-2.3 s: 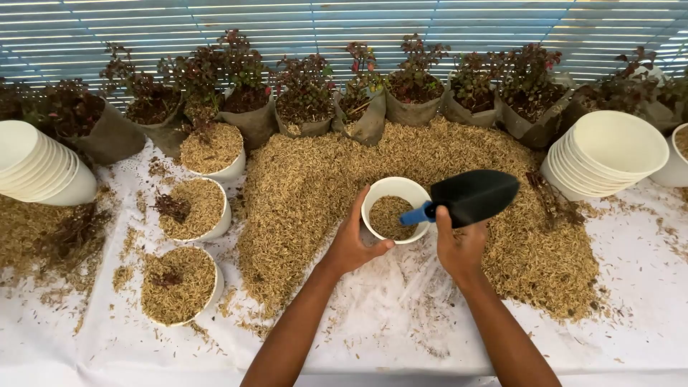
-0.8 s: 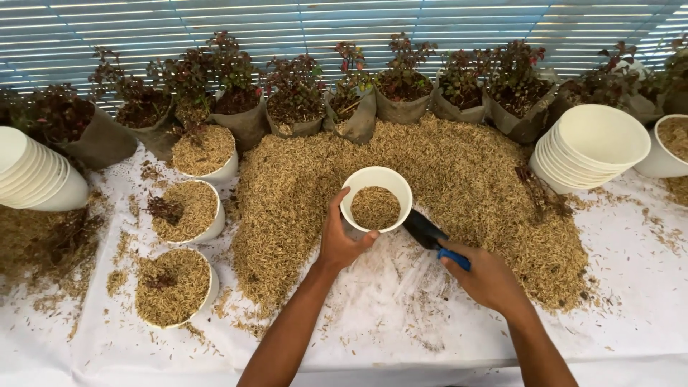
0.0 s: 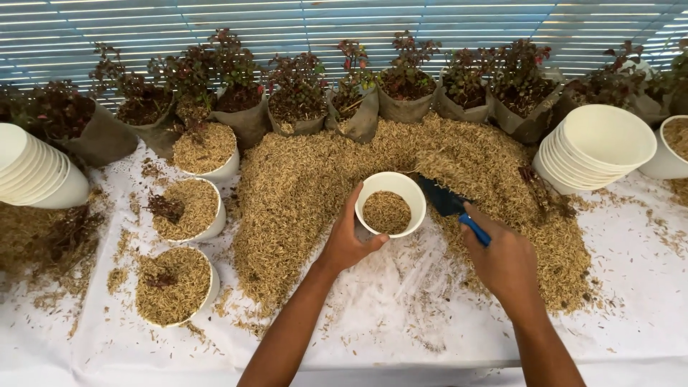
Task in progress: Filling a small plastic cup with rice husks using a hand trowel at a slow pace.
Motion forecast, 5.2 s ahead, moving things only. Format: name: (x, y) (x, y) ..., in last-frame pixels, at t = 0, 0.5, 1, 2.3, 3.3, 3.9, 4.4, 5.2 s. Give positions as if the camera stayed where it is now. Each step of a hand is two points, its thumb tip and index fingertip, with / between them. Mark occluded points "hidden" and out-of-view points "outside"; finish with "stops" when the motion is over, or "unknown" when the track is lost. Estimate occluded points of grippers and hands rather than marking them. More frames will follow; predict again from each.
black hand trowel with blue handle: (451, 207) (431, 201) (449, 244) (439, 175) (493, 191) (484, 193) (485, 197) (442, 196)
left hand: (389, 239)/(361, 184) (389, 241)/(359, 185) (386, 237)/(359, 182) (387, 236)/(363, 187) (389, 239)/(371, 195) stops
right hand: (460, 232)/(460, 207) (451, 234)/(444, 208) (462, 264)/(455, 250) (444, 205)/(446, 184) (468, 203)/(473, 186) (466, 217)/(465, 181) (467, 195)/(460, 185) (420, 206)/(424, 192)

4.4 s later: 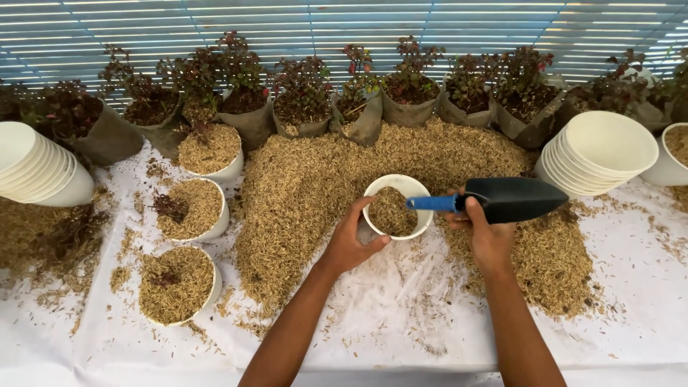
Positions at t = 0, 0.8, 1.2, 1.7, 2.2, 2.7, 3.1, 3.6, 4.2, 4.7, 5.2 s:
black hand trowel with blue handle: (487, 201) (444, 200) (448, 196) (451, 196) (449, 202) (437, 208) (449, 206) (446, 204) (455, 200) (459, 203) (460, 203)
left hand: (391, 240)/(374, 198) (392, 238)/(375, 196) (392, 240)/(375, 196) (392, 240)/(378, 199) (390, 235)/(378, 197) (392, 235)/(365, 187) (390, 235)/(366, 187) (389, 236)/(371, 191) stops
right hand: (469, 199)/(461, 189) (422, 209)/(426, 195) (424, 198)/(433, 183) (428, 199)/(441, 178) (427, 208)/(434, 189) (415, 216)/(425, 196) (430, 212)/(430, 195) (418, 210)/(421, 197) (433, 202)/(437, 196) (436, 205)/(449, 186) (436, 206)/(450, 185)

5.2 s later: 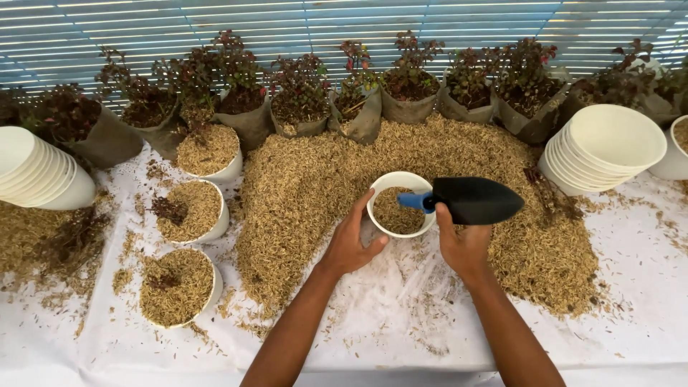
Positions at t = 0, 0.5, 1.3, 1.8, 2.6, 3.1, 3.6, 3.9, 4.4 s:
black hand trowel with blue handle: (460, 201) (456, 204) (435, 209) (441, 209) (444, 204) (442, 209) (450, 205) (461, 201) (467, 201)
right hand: (435, 205)/(449, 183) (434, 206)/(451, 182) (419, 211)/(418, 198) (423, 213)/(426, 195) (424, 210)/(425, 193) (426, 216)/(429, 198) (430, 213)/(427, 197) (442, 206)/(445, 184) (444, 205)/(456, 182)

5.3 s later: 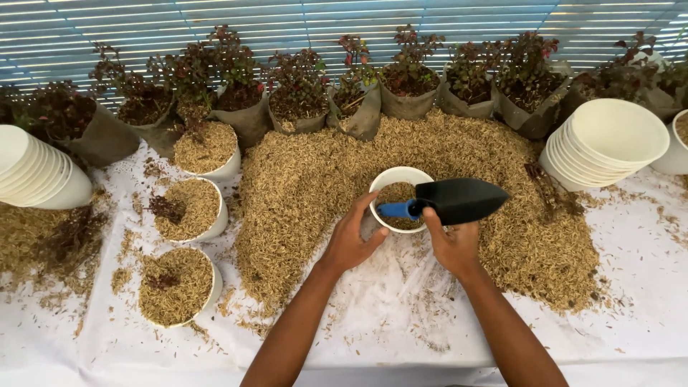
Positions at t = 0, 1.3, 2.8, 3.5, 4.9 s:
black hand trowel with blue handle: (444, 202) (440, 203) (457, 196) stops
right hand: (424, 209)/(424, 195) (423, 207)/(424, 192) (438, 206)/(443, 194) (443, 208)/(438, 209) (433, 210)/(430, 201)

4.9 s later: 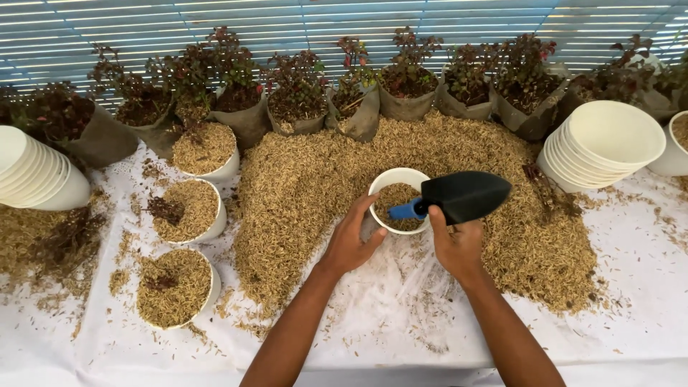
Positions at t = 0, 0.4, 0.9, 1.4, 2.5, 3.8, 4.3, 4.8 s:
black hand trowel with blue handle: (450, 200) (439, 204) (447, 201) (459, 197) (468, 197) (457, 196) (439, 203) (460, 200)
right hand: (431, 211)/(428, 202) (422, 218)/(420, 204) (424, 204)/(430, 189) (439, 204)/(445, 194) (451, 206)/(449, 196) (440, 207)/(442, 195) (422, 209)/(425, 194) (445, 211)/(443, 202)

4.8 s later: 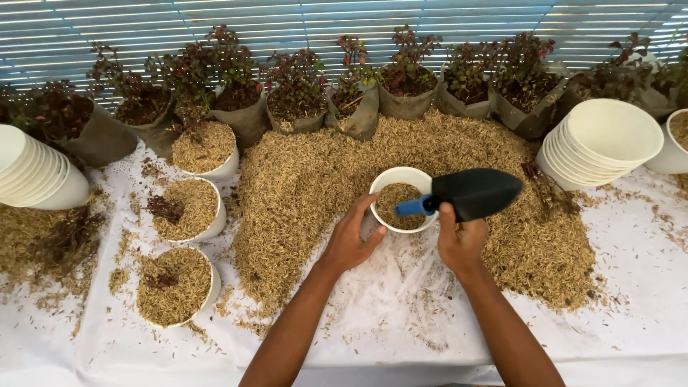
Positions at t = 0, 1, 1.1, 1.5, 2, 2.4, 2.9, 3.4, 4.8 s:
black hand trowel with blue handle: (459, 198) (437, 201) (443, 200) (460, 196) (462, 195) (460, 195) (452, 197) (445, 196) (457, 238)
left hand: (385, 226)/(378, 192) (385, 227)/(378, 193) (386, 227)/(378, 194) (384, 227)/(378, 194) (385, 227)/(379, 193) (385, 229)/(378, 195) (362, 216)/(369, 196) (385, 232)/(369, 195) (383, 229)/(366, 189)
right hand: (444, 209)/(442, 200) (418, 208)/(419, 195) (425, 206)/(427, 191) (445, 204)/(451, 190) (447, 207)/(444, 204) (448, 210)/(443, 205) (438, 212)/(434, 201) (433, 208)/(429, 202) (466, 261)/(461, 244)

